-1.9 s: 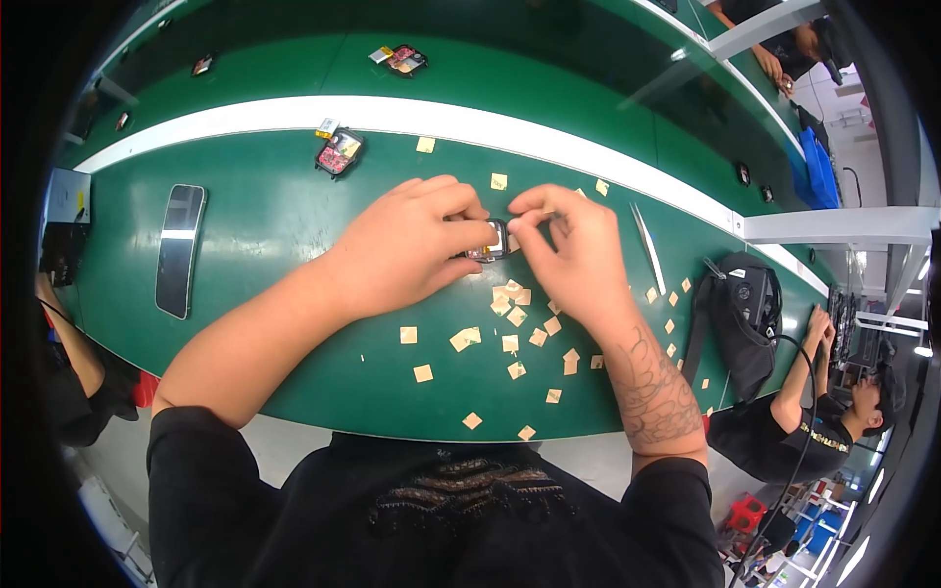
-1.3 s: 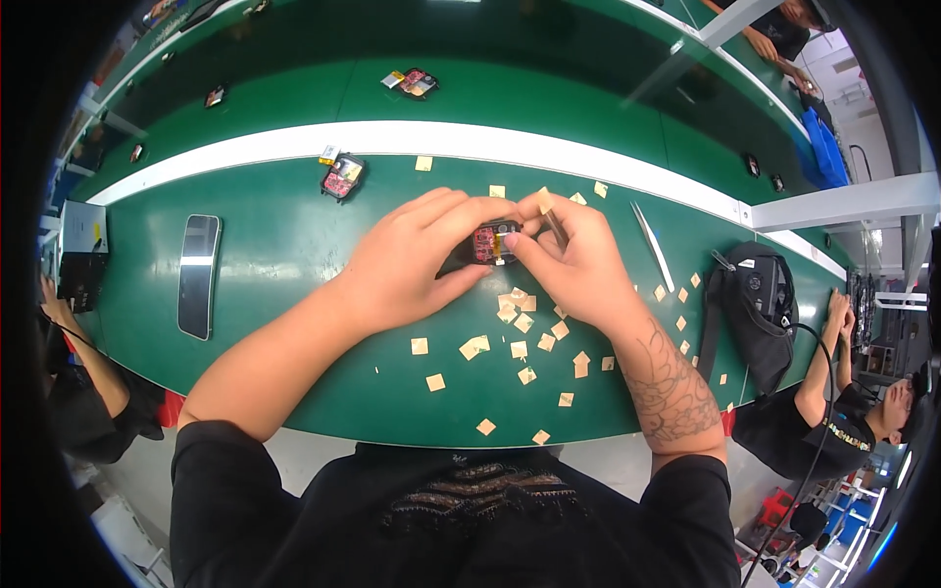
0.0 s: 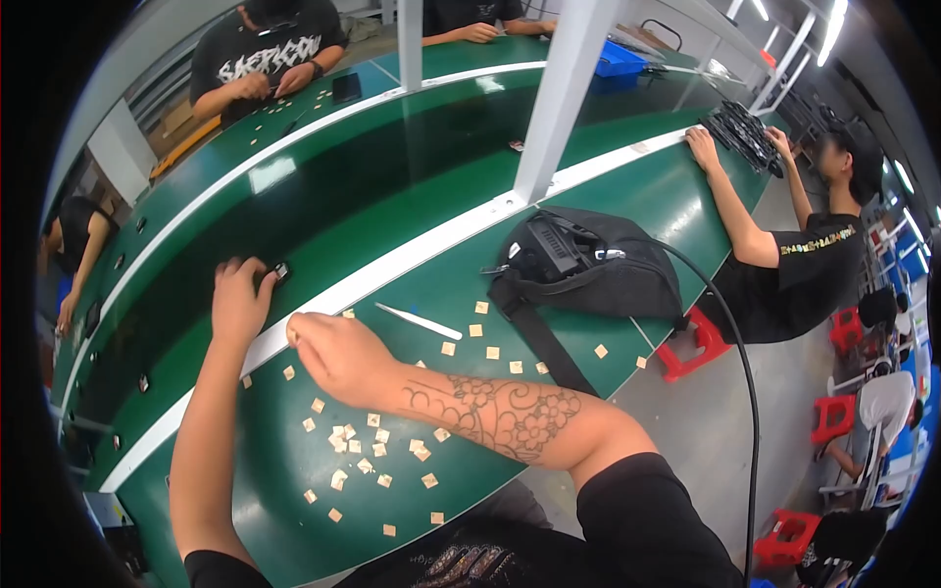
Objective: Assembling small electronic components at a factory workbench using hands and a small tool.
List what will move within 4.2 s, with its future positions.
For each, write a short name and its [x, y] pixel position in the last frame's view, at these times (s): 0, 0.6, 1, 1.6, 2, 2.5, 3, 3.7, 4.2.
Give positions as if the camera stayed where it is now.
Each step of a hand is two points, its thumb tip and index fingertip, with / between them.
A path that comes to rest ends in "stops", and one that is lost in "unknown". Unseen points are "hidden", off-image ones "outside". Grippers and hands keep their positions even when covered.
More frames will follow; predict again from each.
small black watch casing with circuit board and battery: hidden [253, 305] [275, 375] [245, 424] [253, 433] stops
metal tweezers: hidden hidden [306, 337] [324, 408] [332, 404] [325, 402] [320, 405] [334, 393] [332, 391]
left hand: [267, 280]/[257, 274] [261, 311]/[252, 289] [295, 385]/[278, 347] [312, 435]/[292, 380] [312, 432]/[285, 375] [297, 445]/[284, 394] [310, 438]/[290, 391] [310, 436]/[288, 392] [312, 439]/[291, 406]
right hand: [300, 340]/[300, 339] [309, 333]/[304, 332] [311, 339]/[297, 339] [338, 410]/[325, 402] [332, 406]/[326, 400] [324, 416]/[310, 402] [320, 431]/[303, 410] [331, 405]/[316, 403] [323, 404]/[315, 395]

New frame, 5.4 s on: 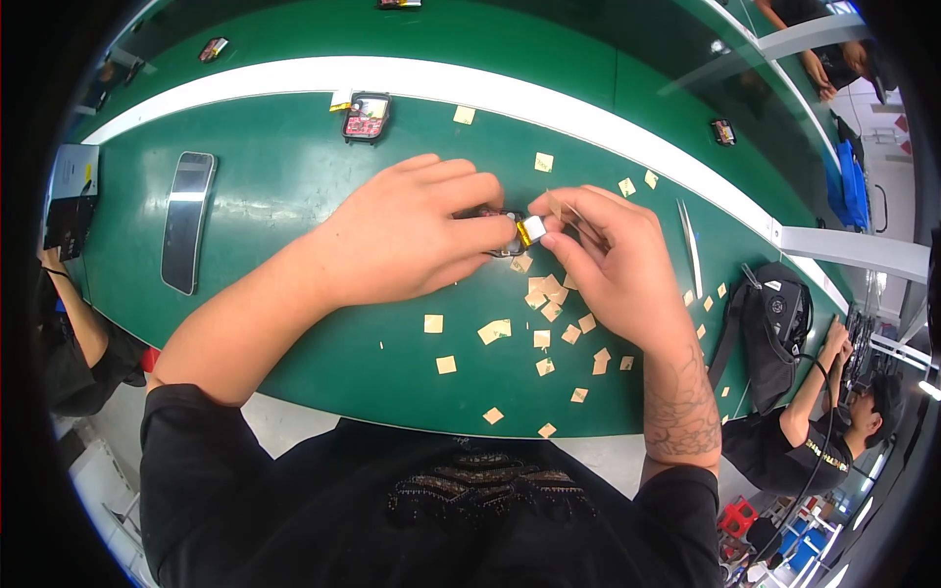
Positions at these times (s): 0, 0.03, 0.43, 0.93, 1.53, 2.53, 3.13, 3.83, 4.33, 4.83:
small black watch casing with circuit board and battery: [506, 234] [506, 233] [505, 233] [505, 233] [506, 234] [499, 237] [496, 241] [491, 248] [509, 240] [538, 248]
metal tweezers: [585, 229] [585, 229] [580, 227] [576, 226] [570, 232] [556, 235] [554, 230] [556, 235] [598, 182] hidden
left hand: [471, 250]/[495, 236] [471, 250]/[495, 237] [471, 254]/[496, 240] [472, 249]/[496, 230] [466, 255]/[494, 234] [475, 251]/[493, 223] [474, 252]/[485, 226] [480, 258]/[490, 232] [476, 265]/[504, 244] [479, 254]/[533, 221]
right hand: [548, 235]/[541, 212] [548, 236]/[541, 213] [546, 235]/[539, 214] [546, 238]/[541, 217] [542, 241]/[535, 214] [527, 240]/[524, 212] [524, 238]/[521, 216] [522, 235]/[519, 216] [579, 177]/[573, 189] [582, 165]/[578, 177]

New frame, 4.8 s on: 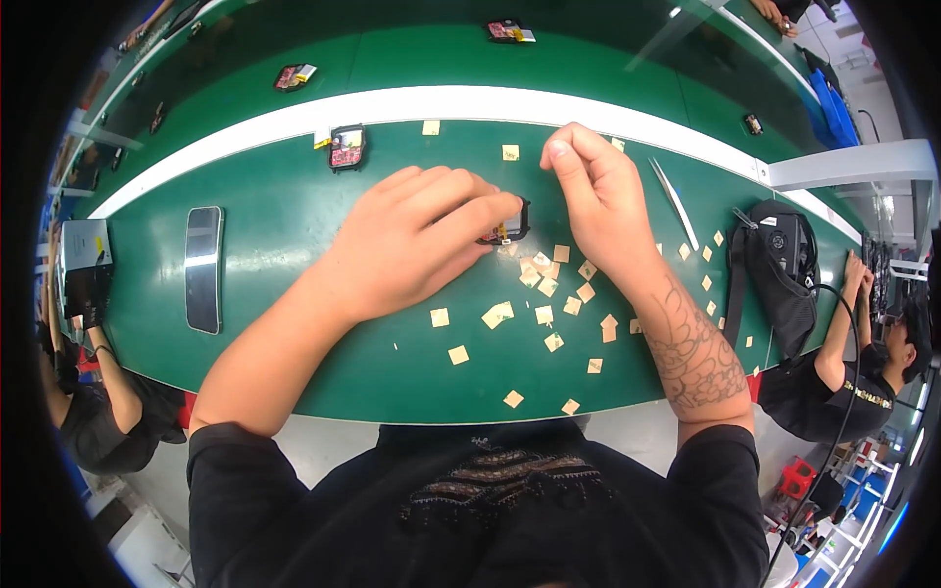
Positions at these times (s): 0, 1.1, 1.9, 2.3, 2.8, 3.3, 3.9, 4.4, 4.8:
small black watch casing with circuit board and battery: [506, 222] hidden [535, 29] stops
small black watch casing with circuit board and battery: [506, 31] [506, 31] [482, 185] [506, 197] [532, 199] [524, 203] [521, 195] [519, 194] [526, 201]
metal tweezers: hidden hidden hidden hidden [548, 196] [567, 193] [578, 193] [564, 191] [557, 188]
left hand: [470, 249]/[508, 206] [486, 32]/[487, 2] [494, 205]/[516, 153] [484, 212]/[506, 163] [496, 215]/[500, 169] [494, 218]/[502, 179] [489, 223]/[508, 197] [497, 224]/[502, 201] [498, 225]/[502, 193]
right hand: [545, 147]/[546, 159] [559, 151]/[551, 144] [545, 205]/[523, 191] [556, 208]/[531, 193] [558, 205]/[544, 188] [542, 200]/[542, 176] [549, 203]/[538, 184] [542, 196]/[530, 175] [534, 200]/[525, 176]

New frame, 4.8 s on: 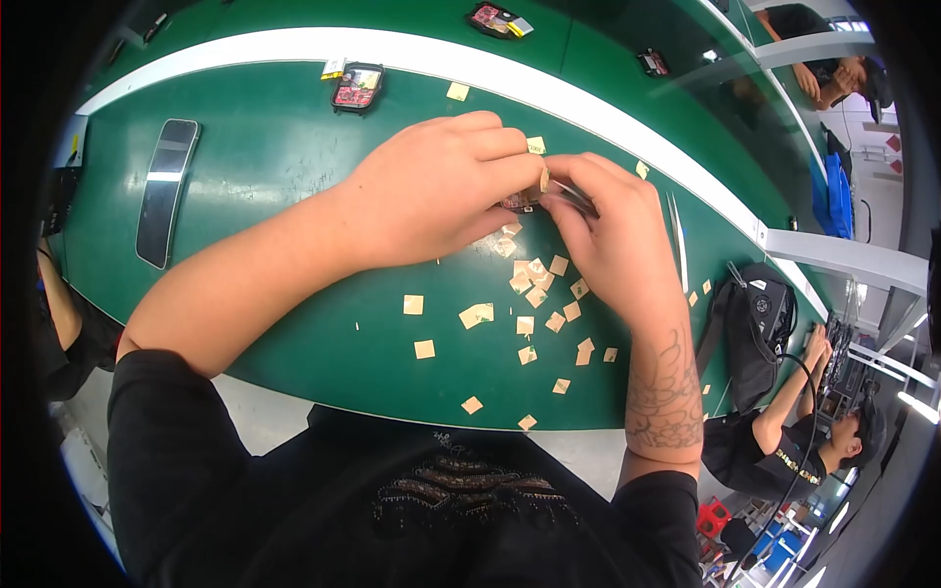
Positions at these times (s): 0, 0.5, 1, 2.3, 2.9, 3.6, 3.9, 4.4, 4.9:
small black watch casing with circuit board and battery: [522, 196] [518, 194] [515, 195] [509, 194] [534, 190] [585, 210] [604, 207] [634, 204] [638, 33]
metal tweezers: [573, 196] [578, 195] [581, 193] [568, 173] [596, 178] [569, 197] [578, 188] [578, 183] hidden
left hand: [498, 217]/[515, 184] [498, 216]/[524, 175] [500, 218]/[524, 177] [503, 214]/[527, 176] [490, 219]/[513, 194] [495, 229]/[543, 204] [509, 205]/[548, 173] [514, 170]/[518, 149] [568, 31]/[578, 17]
right hand: [545, 201]/[543, 174] [540, 210]/[542, 182] [544, 208]/[543, 180] [540, 185]/[535, 167] [564, 174]/[561, 150] [537, 202]/[535, 193] [539, 193]/[538, 186] [551, 178]/[561, 164] [622, 141]/[610, 150]

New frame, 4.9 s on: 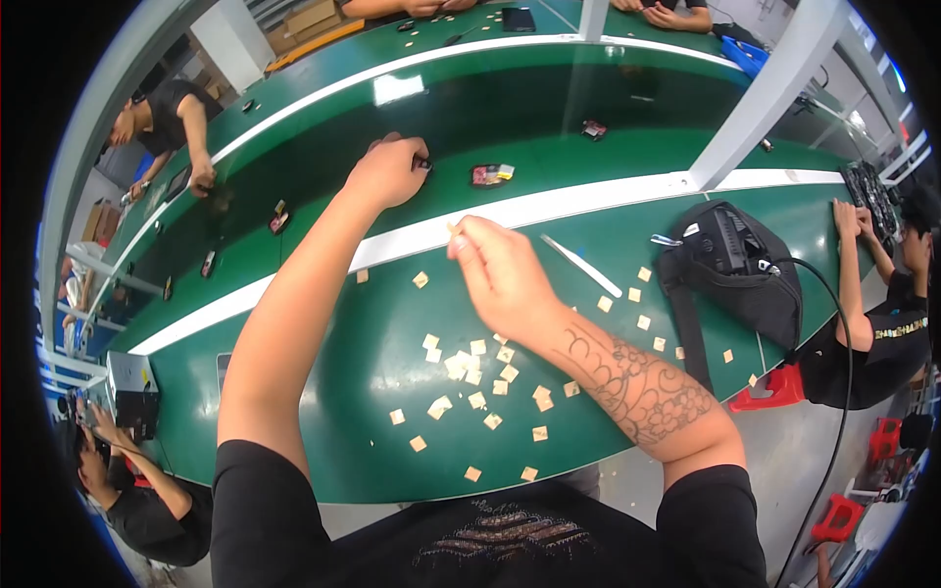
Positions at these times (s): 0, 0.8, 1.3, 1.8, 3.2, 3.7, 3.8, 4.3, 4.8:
small black watch casing with circuit board and battery: [487, 175] [524, 165] [447, 279] [464, 308] [462, 316] [453, 310] [454, 311] [464, 318] [456, 318]
metal tweezers: hidden hidden hidden [457, 314] [451, 319] [464, 299] [467, 287] [480, 289] [476, 293]
left hand: [425, 170]/[426, 153] [514, 183]/[515, 158] [424, 308]/[428, 267] [422, 339]/[417, 301] [420, 342]/[420, 301] [417, 338]/[414, 299] [417, 338]/[415, 300] [426, 345]/[426, 308] [422, 346]/[419, 309]
right hand: [456, 239]/[460, 249] [449, 261]/[442, 261] [460, 254]/[443, 248] [463, 320]/[453, 309] [463, 320]/[455, 313] [455, 299]/[454, 292] [459, 290]/[457, 282] [455, 308]/[450, 289] [451, 317]/[442, 304]

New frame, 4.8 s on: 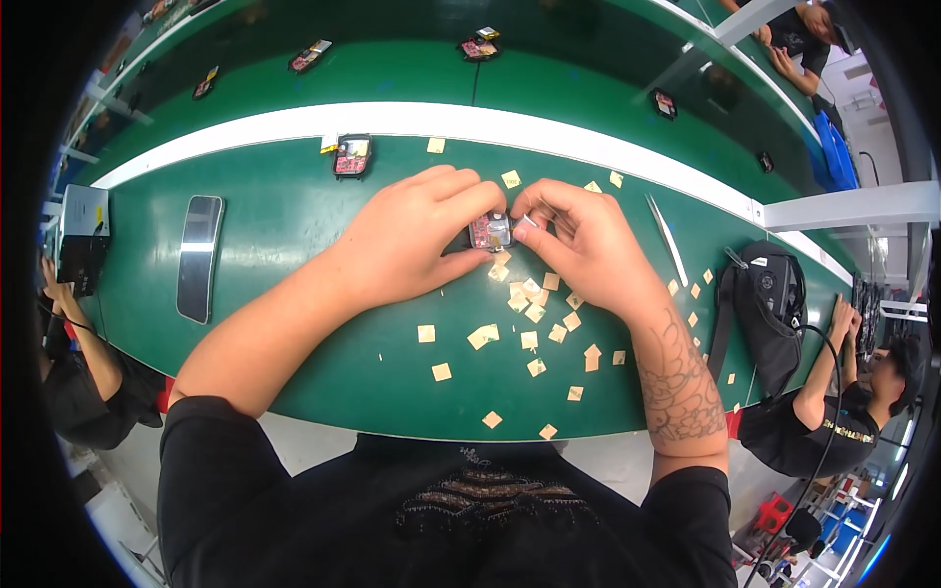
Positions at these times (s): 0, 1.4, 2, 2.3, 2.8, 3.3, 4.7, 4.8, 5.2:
small black watch casing with circuit board and battery: [491, 231] [492, 235] [492, 236] [490, 236] [492, 234] [488, 224] [498, 205] [492, 203] [500, 199]
metal tweezers: [560, 220] [550, 221] [544, 224] [543, 225] [549, 223] hidden [576, 155] [581, 155] [601, 162]
left hand: [472, 255]/[493, 213] [475, 254]/[486, 233] [477, 257]/[483, 224] [479, 257]/[484, 222] [480, 256]/[482, 222] [474, 247]/[482, 209] [489, 224]/[504, 205] [488, 227]/[502, 208] [493, 224]/[510, 202]
right hand: [520, 234]/[517, 216] [523, 235]/[515, 213] [519, 242]/[517, 212] [516, 243]/[515, 213] [520, 244]/[521, 217] [506, 224]/[502, 210] [548, 149]/[551, 147] [559, 148]/[562, 149] [574, 149]/[573, 151]

